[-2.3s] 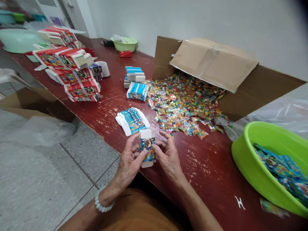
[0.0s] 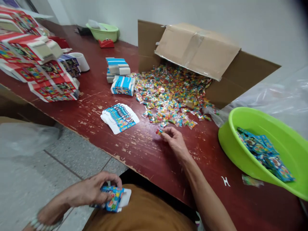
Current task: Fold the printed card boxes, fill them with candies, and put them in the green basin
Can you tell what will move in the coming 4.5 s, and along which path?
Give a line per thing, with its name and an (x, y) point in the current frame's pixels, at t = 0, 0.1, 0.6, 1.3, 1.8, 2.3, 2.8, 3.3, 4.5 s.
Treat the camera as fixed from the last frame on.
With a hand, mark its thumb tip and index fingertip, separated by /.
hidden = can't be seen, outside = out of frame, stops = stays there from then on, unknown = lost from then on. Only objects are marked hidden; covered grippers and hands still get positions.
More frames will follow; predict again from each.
blue printed card box: (114, 198) (118, 192) (133, 166) (137, 164) (137, 163) (138, 162) (254, 131) hidden hidden
blue printed card box: hidden hidden hidden hidden hidden hidden (124, 121) (128, 131) (142, 146)
small clear candy packet: (159, 132) (156, 137) (139, 157) hidden hidden hidden hidden hidden hidden
left hand: (116, 195)/(119, 187) (118, 188)/(118, 182) (138, 173)/(140, 157) (142, 152)/(144, 154) (136, 142)/(149, 144) (139, 145)/(145, 142) (128, 127)/(120, 120) (130, 134)/(120, 135) (144, 149)/(134, 133)
right hand: (161, 134)/(162, 134) (158, 138)/(158, 137) (143, 152)/(143, 150) (140, 154)/(141, 154) (139, 153)/(141, 152) (135, 168)/(137, 151) (220, 135)/(292, 115) (143, 135)/(148, 125) (146, 141)/(150, 134)

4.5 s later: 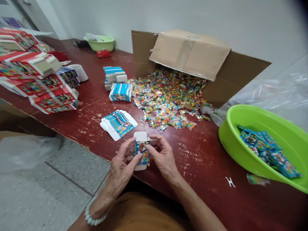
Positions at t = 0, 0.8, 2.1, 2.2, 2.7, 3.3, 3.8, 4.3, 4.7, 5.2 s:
blue printed card box: (141, 151) (137, 162) (145, 166) (144, 178) (116, 217) (131, 165) (135, 168) (135, 168) (128, 171) (132, 176)
small clear candy packet: hidden hidden hidden hidden (160, 129) (156, 137) hidden hidden hidden hidden
left hand: (143, 154)/(133, 138) (137, 144)/(147, 158) (145, 155)/(146, 150) (146, 169)/(146, 157) outside/(120, 216) (138, 169)/(138, 153) (140, 153)/(144, 155) (136, 150)/(139, 147) (131, 149)/(136, 148) (132, 154)/(144, 153)
right hand: (145, 146)/(149, 138) (144, 149)/(145, 152) (143, 181)/(138, 148) (150, 191)/(138, 156) (158, 132)/(163, 127) (158, 135)/(162, 129) (143, 153)/(141, 159) (139, 154)/(140, 154) (131, 160)/(132, 159) (134, 164)/(137, 165)

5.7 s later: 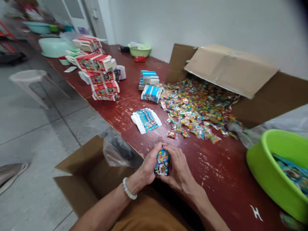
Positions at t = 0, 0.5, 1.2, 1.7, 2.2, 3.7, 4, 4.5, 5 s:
blue printed card box: hidden hidden (149, 120) (153, 120) (165, 146) (164, 152) (165, 150) (165, 151) (163, 153)
left hand: (162, 143)/(168, 146) (167, 127)/(167, 122) (148, 125)/(145, 122) (151, 122)/(145, 114) (168, 155)/(173, 156) (168, 136)/(169, 144) (166, 135)/(170, 148) (169, 143)/(172, 142) (163, 136)/(171, 148)
right hand: (160, 171)/(163, 148) (233, 149)/(248, 135) (157, 127)/(159, 122) (164, 121)/(162, 121) (171, 131)/(170, 133) (171, 140)/(170, 142) (170, 138)/(170, 139) (169, 141)/(169, 143) (167, 148)/(165, 145)

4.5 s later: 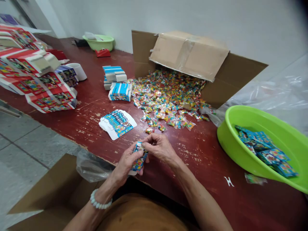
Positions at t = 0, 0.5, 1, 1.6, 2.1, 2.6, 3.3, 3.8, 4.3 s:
blue printed card box: (139, 157) (137, 160) (125, 197) (121, 179) (133, 171) (131, 172) (131, 170) (134, 172) (135, 171)
small clear candy packet: (149, 130) (149, 130) (149, 132) (133, 161) (139, 156) hidden hidden hidden hidden
left hand: (142, 147)/(147, 143) (135, 141)/(147, 150) (125, 183)/(130, 174) (123, 187)/(125, 172) (141, 176)/(143, 159) (132, 152)/(140, 162) (132, 147)/(143, 150) (137, 154)/(143, 148) (135, 151)/(143, 149)
right hand: (141, 145)/(142, 146) (139, 154)/(137, 151) (148, 133)/(150, 130) (138, 160)/(134, 156) (138, 158)/(137, 155) (135, 161)/(136, 157) (136, 163)/(137, 162) (139, 159)/(140, 159) (137, 160)/(139, 160)

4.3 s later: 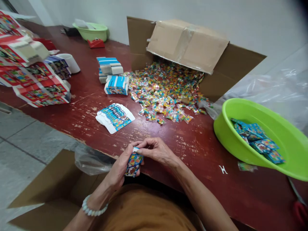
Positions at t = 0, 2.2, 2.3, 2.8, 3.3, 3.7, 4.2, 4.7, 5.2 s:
blue printed card box: hidden (146, 158) (150, 155) (143, 150) (147, 147) (145, 154) (142, 153) stops
left hand: (133, 143)/(141, 142) (154, 164)/(156, 166) (156, 164)/(157, 163) (154, 153)/(152, 156) (149, 147)/(140, 135) (147, 144)/(141, 140) (137, 136)/(151, 143) (138, 138)/(149, 140) (138, 136)/(150, 148)
right hand: (136, 151)/(137, 152) (144, 148)/(144, 132) (146, 149)/(151, 125) (150, 147)/(152, 136) (151, 139)/(153, 135) (149, 142)/(150, 137) (143, 143)/(144, 142) (143, 146)/(144, 149) (145, 145)/(143, 147)

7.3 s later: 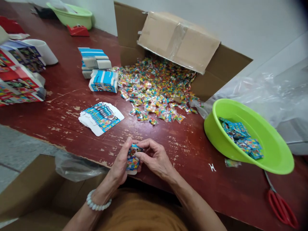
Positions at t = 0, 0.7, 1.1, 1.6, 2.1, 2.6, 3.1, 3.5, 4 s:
blue printed card box: (133, 158) (138, 162) (123, 155) (132, 154) (135, 159) (139, 151) (138, 160) (137, 162) (137, 159)
small clear candy packet: (153, 121) (153, 121) (154, 122) (145, 146) (142, 146) hidden hidden hidden hidden
left hand: (133, 139)/(142, 143) (144, 157)/(140, 138) (131, 152)/(125, 144) (136, 154)/(129, 141) (145, 156)/(143, 147) (149, 155)/(145, 143) (141, 147)/(142, 141) (138, 140)/(142, 138) (132, 136)/(147, 138)
right hand: (135, 154)/(137, 151) (136, 152)/(132, 152) (153, 123)/(155, 122) (146, 148)/(141, 147) (145, 146)/(143, 146) (143, 149)/(145, 157) (149, 148)/(144, 141) (143, 148)/(142, 149) (141, 147)/(142, 149)

